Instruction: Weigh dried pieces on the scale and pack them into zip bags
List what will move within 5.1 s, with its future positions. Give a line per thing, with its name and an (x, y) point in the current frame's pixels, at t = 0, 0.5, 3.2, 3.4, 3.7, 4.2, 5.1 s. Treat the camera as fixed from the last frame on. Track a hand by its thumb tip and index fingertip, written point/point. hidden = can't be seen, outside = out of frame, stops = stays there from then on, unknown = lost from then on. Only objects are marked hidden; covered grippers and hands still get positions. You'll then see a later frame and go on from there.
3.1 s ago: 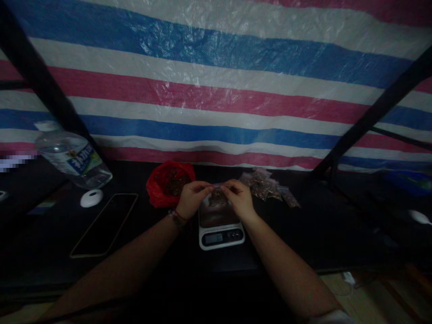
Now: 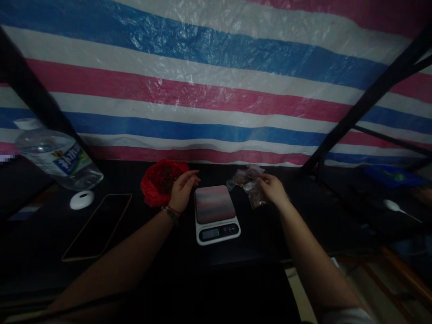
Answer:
small zip bag of dried pieces: (256, 194) (259, 212) stops
left hand: (194, 177)/(198, 172) (196, 185)/(200, 177) (205, 201)/(209, 181) (205, 201)/(208, 182) (206, 201)/(209, 183) (205, 199)/(208, 182) (204, 197)/(207, 183)

